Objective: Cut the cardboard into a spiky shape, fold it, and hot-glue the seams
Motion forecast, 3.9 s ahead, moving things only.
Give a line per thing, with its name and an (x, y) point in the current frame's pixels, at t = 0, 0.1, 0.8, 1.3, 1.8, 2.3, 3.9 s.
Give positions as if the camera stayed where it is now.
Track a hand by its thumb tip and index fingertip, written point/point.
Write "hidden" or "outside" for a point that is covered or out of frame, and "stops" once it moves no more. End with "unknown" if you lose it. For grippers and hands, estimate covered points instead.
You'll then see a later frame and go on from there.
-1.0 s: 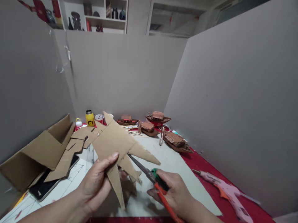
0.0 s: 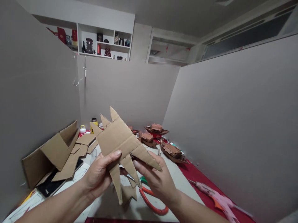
spiky cardboard cutout: (117, 140) (118, 139) (118, 140) (120, 140) (120, 138) (127, 147) (156, 156)
left hand: (122, 151)/(125, 150) (122, 151)/(124, 149) (124, 151)/(125, 149) (121, 154)/(123, 148) (124, 149)/(125, 141) (132, 156)/(132, 153) (119, 159)/(119, 156)
right hand: (133, 161)/(134, 165) (133, 160)/(134, 165) (134, 156)/(135, 164) (131, 157)/(131, 162) (146, 139)/(136, 140) (134, 154)/(130, 151) (160, 157)/(160, 157)

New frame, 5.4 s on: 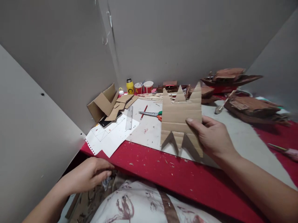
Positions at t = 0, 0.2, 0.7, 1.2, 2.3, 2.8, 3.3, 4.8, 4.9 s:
spiky cardboard cutout: (181, 118) (177, 119) (178, 119) (186, 110) (203, 99) (197, 102) (194, 103) (178, 117) (177, 119)
left hand: (112, 171)/(119, 172) (126, 145)/(130, 138) (133, 133)/(131, 121) (150, 114)/(150, 108) unknown
right hand: (186, 119)/(184, 118) (183, 119)/(182, 119) (182, 119)/(182, 118) (200, 108)/(191, 109) (229, 108)/(219, 100) (218, 110)/(208, 101) (215, 112)/(202, 105) (190, 112)/(185, 125) (191, 112)/(186, 126)

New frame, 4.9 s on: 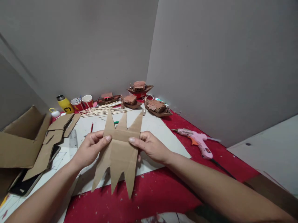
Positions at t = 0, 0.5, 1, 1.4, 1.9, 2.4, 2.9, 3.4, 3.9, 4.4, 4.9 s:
spiky cardboard cutout: (120, 149) (119, 150) (118, 159) (118, 156) (119, 155) (120, 144) (91, 141) (94, 145) (91, 137) (96, 136) (98, 138)
left hand: (113, 137)/(118, 137) (114, 138)/(119, 139) (117, 137)/(119, 142) (118, 138)/(119, 143) (115, 141)/(115, 150) (109, 142)/(106, 150) (85, 140)/(77, 147) (41, 118)/(61, 113) (85, 128)/(94, 118) (91, 124)/(97, 118) (93, 126)/(99, 121)
right hand: (128, 140)/(130, 152) (126, 140)/(129, 152) (126, 138)/(131, 155) (123, 140)/(129, 152) (123, 143)/(122, 144) (126, 133)/(128, 137) (144, 109)/(144, 95) (100, 138)/(113, 138) (91, 126)/(95, 130) (96, 123)/(104, 130) (95, 124)/(101, 130)

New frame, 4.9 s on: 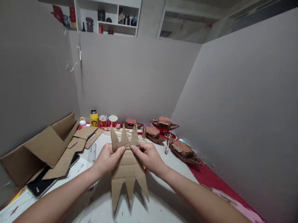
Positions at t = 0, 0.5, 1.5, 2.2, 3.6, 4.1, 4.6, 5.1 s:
spiky cardboard cutout: (128, 161) (128, 153) (128, 159) (127, 162) (131, 149) (134, 148) (132, 149) (135, 153)
left hand: (128, 147)/(131, 144) (126, 143)/(126, 156) (126, 149)/(122, 159) (126, 148)/(116, 159) (129, 150)/(126, 159) (131, 157)/(131, 162) (129, 151)/(126, 161) (131, 158)/(123, 166)
right hand: (130, 146)/(131, 153) (131, 145)/(126, 149) (127, 148)/(124, 146) (126, 149)/(123, 147) (132, 151)/(127, 146) (132, 159)/(129, 153) (132, 155)/(128, 152) (136, 153)/(131, 151)

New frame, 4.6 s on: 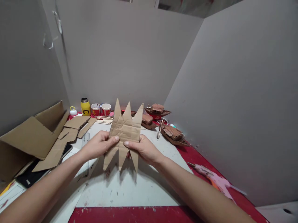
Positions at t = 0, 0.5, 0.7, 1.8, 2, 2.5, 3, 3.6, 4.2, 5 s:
spiky cardboard cutout: (125, 136) (128, 140) (126, 140) (121, 154) (120, 155) (118, 151) (123, 147) (125, 137) (127, 174) (127, 184)
left hand: (121, 139)/(119, 148) (123, 145)/(116, 153) (124, 143)/(124, 148) (126, 143)/(127, 141) (125, 143)/(125, 145) (122, 138)/(123, 136) (128, 146)/(129, 143) (122, 138)/(122, 138) (125, 161)/(117, 166) (124, 158)/(119, 163)
right hand: (124, 142)/(120, 139) (128, 140)/(124, 138) (128, 143)/(123, 141) (127, 139)/(124, 141) (124, 142)/(124, 144) (125, 144)/(128, 150) (127, 149)/(131, 156) (129, 143)/(130, 150) (158, 154)/(152, 147) (133, 152)/(129, 144)

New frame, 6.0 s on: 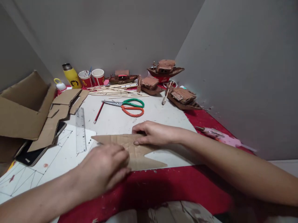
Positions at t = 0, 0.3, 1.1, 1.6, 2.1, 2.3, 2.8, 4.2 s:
spiky cardboard cutout: (129, 151) (127, 149) (138, 130) (123, 115) (130, 110) (124, 136) (129, 143) (129, 141)
left hand: (125, 164)/(126, 159) (116, 138)/(114, 138) (103, 109)/(109, 100) (108, 112)/(112, 98) (84, 119)/(74, 99) (119, 157)/(129, 149) (122, 167)/(128, 162) (126, 154)/(127, 152)
right hand: (135, 144)/(137, 141) (133, 139)/(135, 138) (158, 123)/(151, 132) (145, 119)/(134, 113) (146, 120)/(141, 121) (136, 143)/(134, 143) (143, 158)/(141, 160) (137, 151)/(138, 154)

